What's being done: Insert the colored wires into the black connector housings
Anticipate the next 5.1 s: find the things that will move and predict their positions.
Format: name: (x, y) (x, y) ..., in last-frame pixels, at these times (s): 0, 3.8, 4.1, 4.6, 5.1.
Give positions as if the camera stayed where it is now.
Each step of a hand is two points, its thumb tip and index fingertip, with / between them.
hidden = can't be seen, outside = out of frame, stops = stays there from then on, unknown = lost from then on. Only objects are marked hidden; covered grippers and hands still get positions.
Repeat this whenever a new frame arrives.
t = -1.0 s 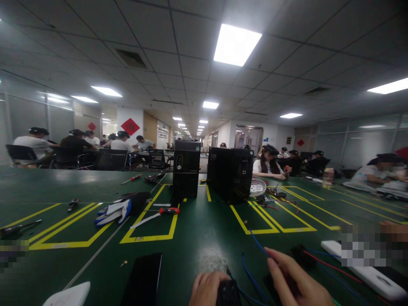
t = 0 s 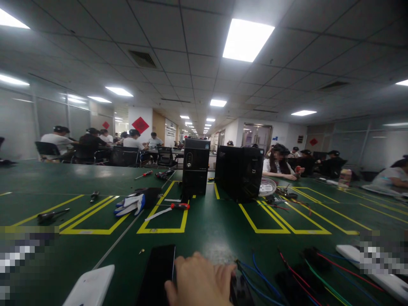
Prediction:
right hand: (173, 288)/(182, 268) (175, 287)/(178, 287) stops

